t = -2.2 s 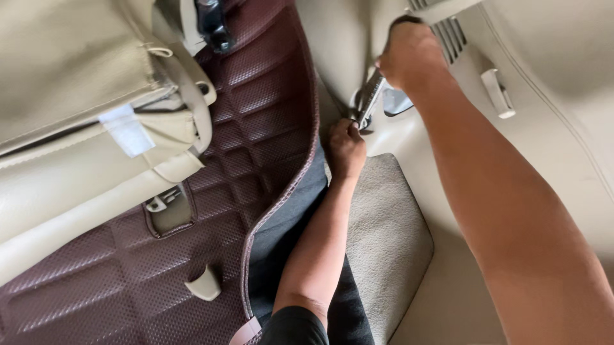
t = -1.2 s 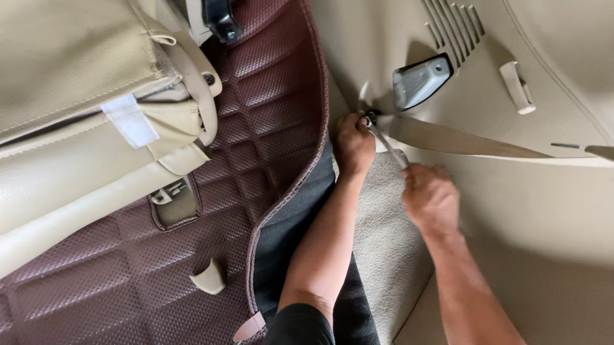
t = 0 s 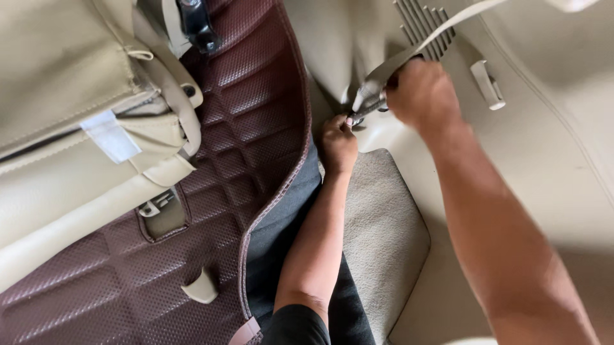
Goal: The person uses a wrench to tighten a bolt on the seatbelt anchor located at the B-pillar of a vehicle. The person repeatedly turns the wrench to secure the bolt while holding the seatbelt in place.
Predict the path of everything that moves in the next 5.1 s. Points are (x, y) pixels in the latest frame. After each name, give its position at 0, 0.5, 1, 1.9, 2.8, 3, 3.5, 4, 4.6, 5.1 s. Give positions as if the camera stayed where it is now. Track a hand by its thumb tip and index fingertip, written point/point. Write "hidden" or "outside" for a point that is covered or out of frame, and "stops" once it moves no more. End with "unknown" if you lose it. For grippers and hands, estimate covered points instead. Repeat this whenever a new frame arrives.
metal wrench: (371, 106) (369, 155) (381, 125) (374, 155) (384, 142) (380, 148) (373, 156) (362, 113) (380, 145) (388, 142)
beige seatbelt: (444, 27) (474, 134) (471, 117) (465, 127) (472, 181) (462, 180) (461, 157) (445, 76) (461, 134) (469, 140)
right hand: (390, 87)/(394, 87) (376, 181)/(383, 171) (402, 127)/(403, 118) (379, 181)/(386, 189) (408, 148)/(411, 153) (403, 163)/(409, 168) (393, 179)/(398, 180) (383, 60)/(395, 46) (407, 155)/(413, 164) (416, 158)/(415, 156)

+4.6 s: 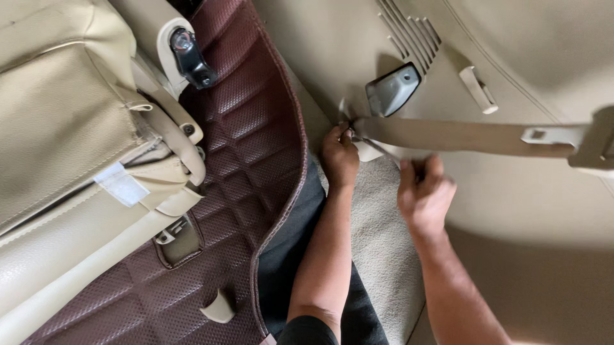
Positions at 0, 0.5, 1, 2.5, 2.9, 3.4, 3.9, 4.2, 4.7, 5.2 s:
metal wrench: (382, 150) (389, 147) (378, 119) (380, 134) (373, 161) (387, 128) (389, 150) (382, 118) (379, 158) (384, 138)
beige seatbelt: (460, 137) (469, 142) (445, 84) (448, 102) (459, 125) (446, 81) (460, 117) (445, 75) (459, 114) (450, 103)
right hand: (407, 161)/(414, 169) (417, 163)/(416, 161) (404, 99)/(405, 99) (403, 127)/(405, 129) (379, 182)/(385, 184) (411, 132)/(419, 128) (405, 165)/(409, 164) (408, 111)/(411, 110) (398, 179)/(397, 184) (406, 147)/(405, 156)

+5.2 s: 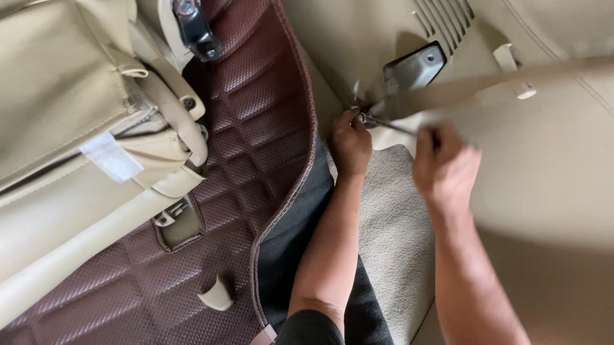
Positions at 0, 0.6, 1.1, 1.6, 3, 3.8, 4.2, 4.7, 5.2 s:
metal wrench: (395, 127) (401, 116) (374, 149) (395, 109) (386, 117) (388, 126) (388, 136) (396, 128) (390, 124)
beige seatbelt: (470, 89) (466, 66) (475, 101) (471, 60) (465, 64) (480, 92) (480, 92) (480, 92) (492, 87)
left hand: (358, 117)/(360, 111) (358, 116)/(360, 113) (358, 116)/(359, 112) (360, 117)/(363, 117) (359, 116)/(362, 114) (360, 118)/(364, 119) (361, 119)/(360, 112) (361, 120)/(363, 113) (393, 148)/(356, 126)
right hand: (419, 137)/(418, 147) (435, 110)/(438, 104) (379, 169)/(392, 171) (413, 107)/(415, 92) (406, 113)/(411, 112) (407, 138)/(413, 142) (400, 152)/(408, 154) (414, 138)/(415, 128) (410, 115)/(412, 105)

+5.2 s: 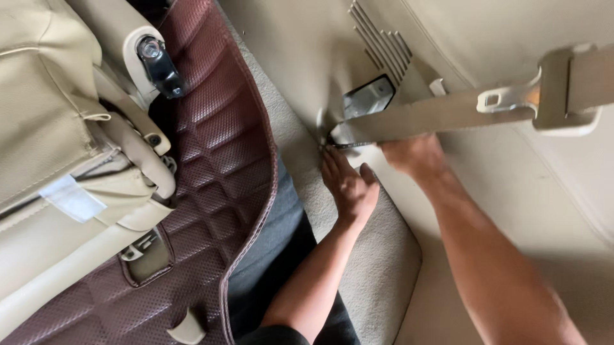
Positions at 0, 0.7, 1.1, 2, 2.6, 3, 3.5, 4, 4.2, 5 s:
metal wrench: (360, 145) (363, 152) (346, 149) (349, 158) (361, 158) (365, 151) (345, 147) (361, 146) (354, 138) (349, 154)
beige seatbelt: (441, 113) (427, 125) (427, 125) (427, 125) (427, 125) (433, 115) (440, 128) (432, 108) (426, 91) (438, 133)
left hand: (365, 166)/(329, 147) (342, 161)/(337, 140) (353, 162)/(333, 141) (349, 161)/(338, 143) (350, 163)/(342, 146) (347, 167)/(338, 144) (353, 164)/(338, 147) stops
right hand: (377, 136)/(378, 127) (379, 155)/(391, 159) (357, 196)/(361, 184) (357, 195)/(364, 185) (381, 167)/(383, 172) (389, 151)/(390, 151) (357, 189)/(366, 173) (381, 135)/(378, 129) (382, 125)/(377, 119) (370, 181)/(370, 178)

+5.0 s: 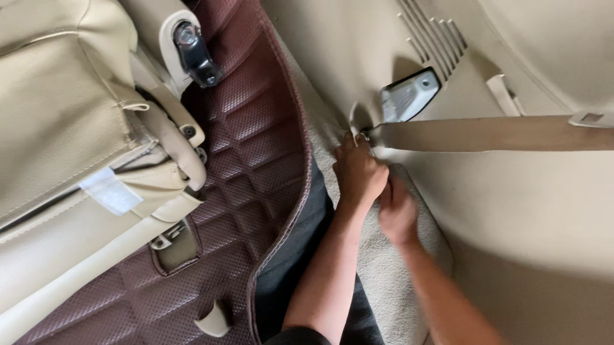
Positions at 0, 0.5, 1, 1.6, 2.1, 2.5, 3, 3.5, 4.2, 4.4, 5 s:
metal wrench: (369, 147) (383, 154) (364, 139) (380, 136) (386, 141) (371, 149) (386, 147) (378, 135) (379, 172) (377, 172) (375, 165)
beige seatbelt: (475, 134) (475, 134) (475, 134) (469, 88) (471, 117) (471, 117) (471, 117) (466, 95) (473, 132) stops
left hand: (374, 161)/(358, 137) (375, 162)/(357, 139) (374, 162)/(354, 135) (373, 158)/(364, 140) (371, 161)/(362, 137) (374, 156)/(362, 142) (370, 158)/(362, 143) (369, 160)/(357, 138) (364, 149)/(361, 148) (361, 144)/(355, 142) (351, 148)/(353, 138)
right hand: (390, 176)/(390, 173) (399, 167)/(401, 168) (376, 177)/(386, 169) (395, 120)/(402, 117) (397, 139)/(408, 135) (389, 182)/(396, 163) (403, 157)/(402, 148) (400, 136)/(395, 138) (380, 188)/(386, 176) (379, 186)/(384, 175) (382, 191)/(391, 184)

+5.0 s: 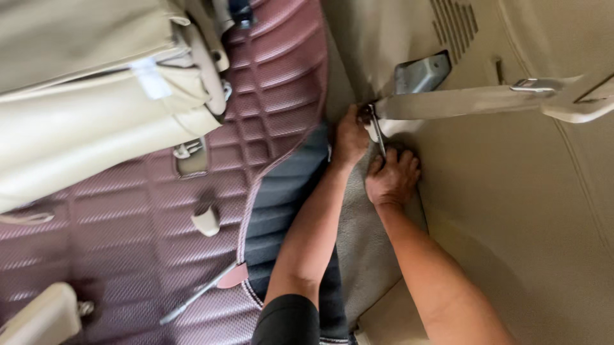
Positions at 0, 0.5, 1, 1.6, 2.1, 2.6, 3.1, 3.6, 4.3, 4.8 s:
metal wrench: (379, 137) (382, 130) (384, 128) (392, 91) (374, 75) (378, 80) (374, 82) (392, 88) (403, 105) (372, 88)
beige seatbelt: (456, 102) (456, 102) (456, 102) (458, 39) (473, 82) stops
left hand: (364, 118)/(368, 111) (367, 114)/(368, 102) (375, 104)/(375, 101) (380, 103)/(382, 102) (382, 104)/(382, 102) (384, 105)/(385, 106) (379, 103)/(380, 104) (380, 103)/(382, 98) (379, 106)/(377, 100) (377, 104)/(374, 103)
right hand: (377, 159)/(388, 156) (385, 153)/(392, 151) (383, 149)/(392, 144) (372, 67)/(381, 72) (349, 34)/(357, 20) (353, 43)/(356, 31) (367, 45)/(365, 38) (401, 59)/(422, 50) (420, 105)/(427, 106) (351, 41)/(356, 38)

